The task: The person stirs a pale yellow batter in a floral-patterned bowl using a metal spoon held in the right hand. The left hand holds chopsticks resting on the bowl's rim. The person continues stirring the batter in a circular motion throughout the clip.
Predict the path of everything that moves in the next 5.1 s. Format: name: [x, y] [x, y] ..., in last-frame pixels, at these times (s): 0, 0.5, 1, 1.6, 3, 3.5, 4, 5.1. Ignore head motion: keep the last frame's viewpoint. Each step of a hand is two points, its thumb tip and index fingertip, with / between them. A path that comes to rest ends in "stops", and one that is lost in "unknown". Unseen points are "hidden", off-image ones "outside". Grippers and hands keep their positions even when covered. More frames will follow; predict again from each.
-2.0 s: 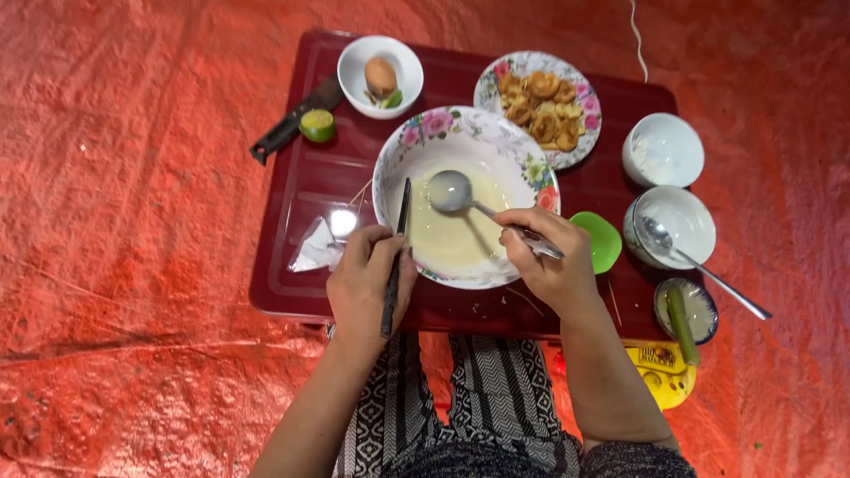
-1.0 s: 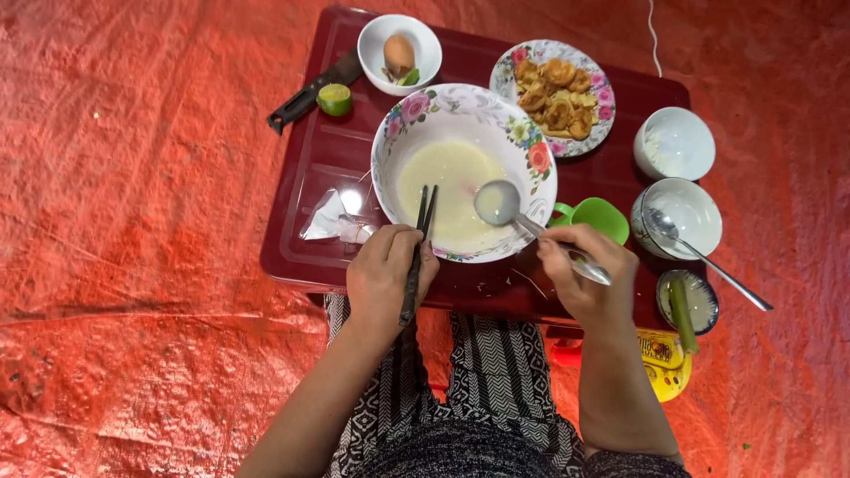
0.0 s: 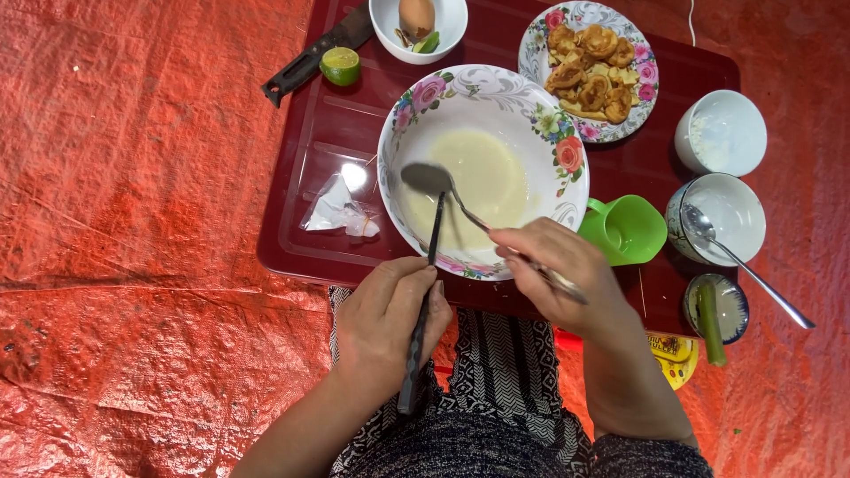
metal ladle spoon: [478, 223] [537, 214] [493, 259] [542, 275] [565, 232] [514, 204] [549, 193] [594, 239]
pair of black chopsticks: [424, 300] [410, 274] [405, 266] [401, 263] [403, 268] [401, 266] [403, 264] [414, 264]
left hand: [437, 282]/[432, 276] [419, 264]/[420, 257] [416, 255]/[413, 250] [412, 251]/[411, 247] [412, 254]/[409, 254] [410, 252]/[407, 252] [408, 249]/[409, 248] [423, 247]/[415, 251]
right hand: [510, 259]/[492, 238] [553, 256]/[539, 239] [520, 304]/[508, 284] [564, 299]/[558, 280] [584, 240]/[572, 240] [536, 218]/[528, 214] [557, 197]/[561, 201] [621, 261]/[620, 240]

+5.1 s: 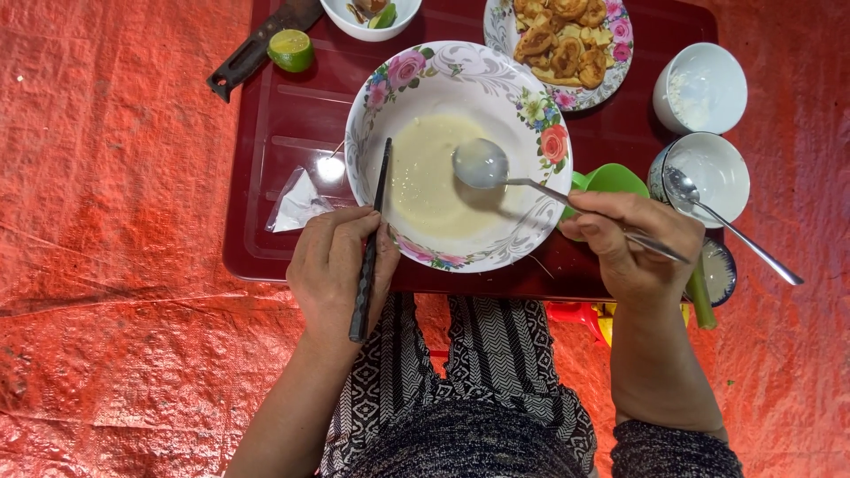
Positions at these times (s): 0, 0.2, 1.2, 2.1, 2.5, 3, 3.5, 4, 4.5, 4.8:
metal ladle spoon: [555, 197] [555, 219] [474, 222] [528, 193] [479, 225] [530, 164] [509, 253] [548, 256] [518, 158] [557, 235]
right hand: [583, 216]/[582, 195] [570, 245]/[571, 223] [501, 253]/[489, 235] [546, 205]/[538, 199] [504, 250]/[494, 244] [545, 169]/[540, 175] [529, 264]/[516, 254] [574, 270]/[568, 264] [539, 174]/[533, 174] [582, 243]/[570, 242]

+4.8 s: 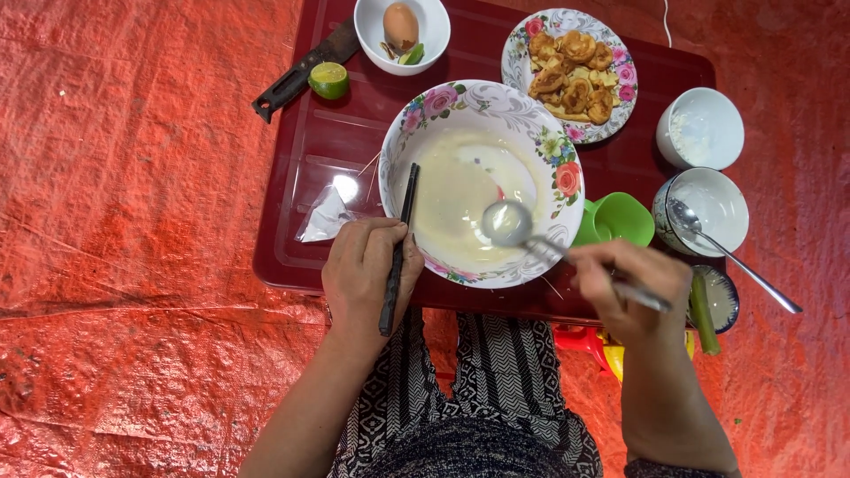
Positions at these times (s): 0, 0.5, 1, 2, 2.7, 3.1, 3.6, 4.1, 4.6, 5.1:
metal ladle spoon: [560, 252] [539, 186] [523, 207] [548, 184] [484, 227] [520, 202] [473, 235] [488, 201] [579, 288] [528, 218]
pair of black chopsticks: [400, 248] [401, 248] [402, 248] [406, 249] [398, 253] [400, 256] [393, 262] [393, 287] [403, 266] [401, 264]
left hand: [403, 233]/[404, 236] [406, 232]/[405, 234] [405, 234]/[404, 235] [407, 232]/[409, 235] [407, 243]/[398, 245] [406, 244]/[400, 247] [406, 255]/[403, 250] [412, 273]/[404, 263] [415, 255]/[413, 254] [412, 252]/[413, 251]
right hand: [584, 261]/[573, 259] [550, 195]/[547, 199] [543, 225]/[534, 216] [541, 177]/[557, 185] [493, 250]/[484, 242] [518, 229]/[512, 212] [491, 274]/[475, 255] [497, 253]/[490, 234] [597, 327]/[576, 304] [536, 257]/[531, 235]

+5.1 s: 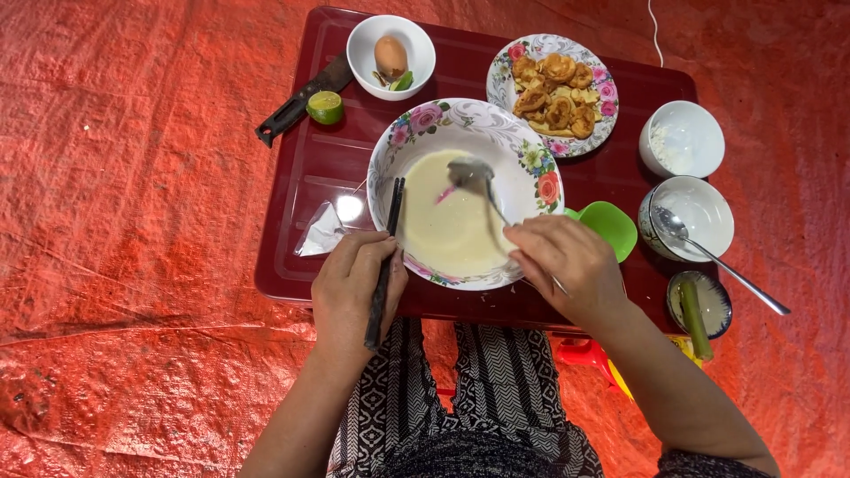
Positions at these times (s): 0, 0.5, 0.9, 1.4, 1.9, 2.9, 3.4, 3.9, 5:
metal ladle spoon: [505, 219] [500, 256] [485, 258] [528, 286] [558, 253] [553, 227] [521, 211] [464, 230] [464, 240]
pair of black chopsticks: [385, 262] [376, 287] [368, 276] [383, 269] [394, 269] [392, 262] [377, 266] stops
left hand: [396, 250]/[396, 249] [393, 267]/[392, 263] [386, 258]/[378, 252] [393, 255]/[392, 251] [402, 255]/[404, 256] [401, 246]/[401, 245] [388, 257]/[386, 249] stops
right hand: [514, 255]/[508, 234] [537, 297]/[520, 273] [512, 293]/[496, 273] [552, 303]/[532, 296] [576, 277]/[568, 257] [562, 235]/[561, 228] [526, 234]/[525, 217] [476, 254]/[473, 242] [480, 261]/[473, 252]

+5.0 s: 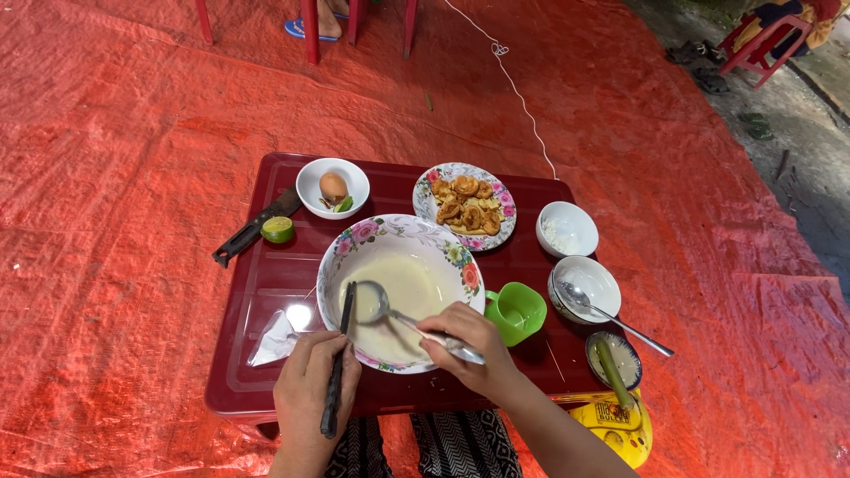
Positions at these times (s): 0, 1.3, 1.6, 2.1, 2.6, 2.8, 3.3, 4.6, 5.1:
metal ladle spoon: [410, 324] [466, 338] [417, 294] [477, 320] [422, 296] [457, 286] [498, 351] [431, 360] [497, 329]
pair of black chopsticks: [340, 358] [353, 339] [349, 337] [347, 335] [349, 338] [352, 343] [355, 352] [345, 365] [362, 385]
left hand: [351, 350]/[345, 343] [358, 329]/[358, 327] [353, 328]/[351, 325] [351, 325]/[349, 325] [354, 329]/[351, 329] [357, 335]/[354, 335] [358, 340]/[358, 343] [348, 354]/[346, 354] [368, 370]/[369, 372]
right hand: [426, 341]/[419, 333] [487, 352]/[480, 347] [435, 310]/[430, 305] [496, 328]/[488, 327] [436, 304]/[432, 300] [468, 293]/[465, 291] [510, 351]/[504, 355] [447, 380]/[441, 373] [509, 354]/[503, 342]

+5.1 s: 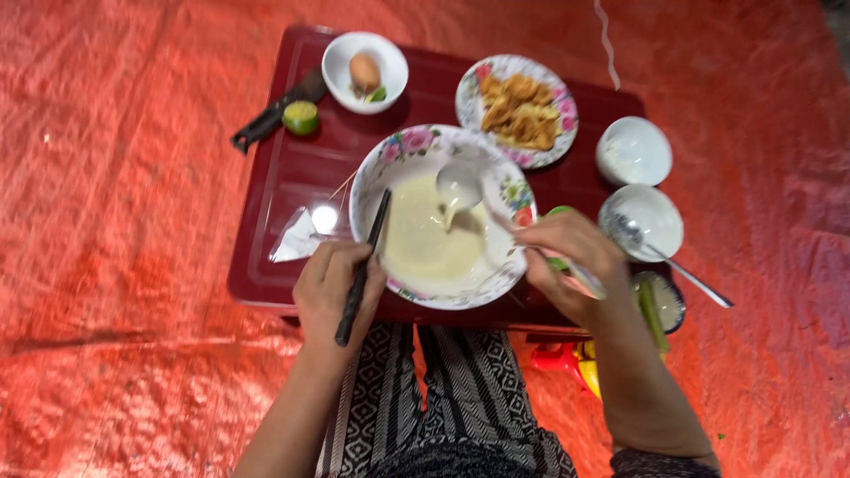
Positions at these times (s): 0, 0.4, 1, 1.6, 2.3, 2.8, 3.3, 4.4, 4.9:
metal ladle spoon: [510, 226] [459, 203] [519, 232] [505, 209] [514, 234] [488, 191] [467, 254] [506, 201] [472, 264]
left hand: [371, 252]/[372, 254] [371, 242]/[369, 245] [377, 241]/[370, 244] [374, 241]/[365, 241] [376, 241]/[368, 239] [373, 237]/[370, 237] [374, 237]/[374, 237] [368, 238]/[368, 242] [373, 242]/[371, 245]
right hand: [519, 253]/[514, 240] [486, 229]/[474, 230] [543, 266]/[529, 246] [537, 216]/[524, 209] [534, 259]/[534, 244] [491, 208]/[498, 190] [480, 273]/[478, 262] [511, 212]/[519, 209] [487, 280]/[484, 280]

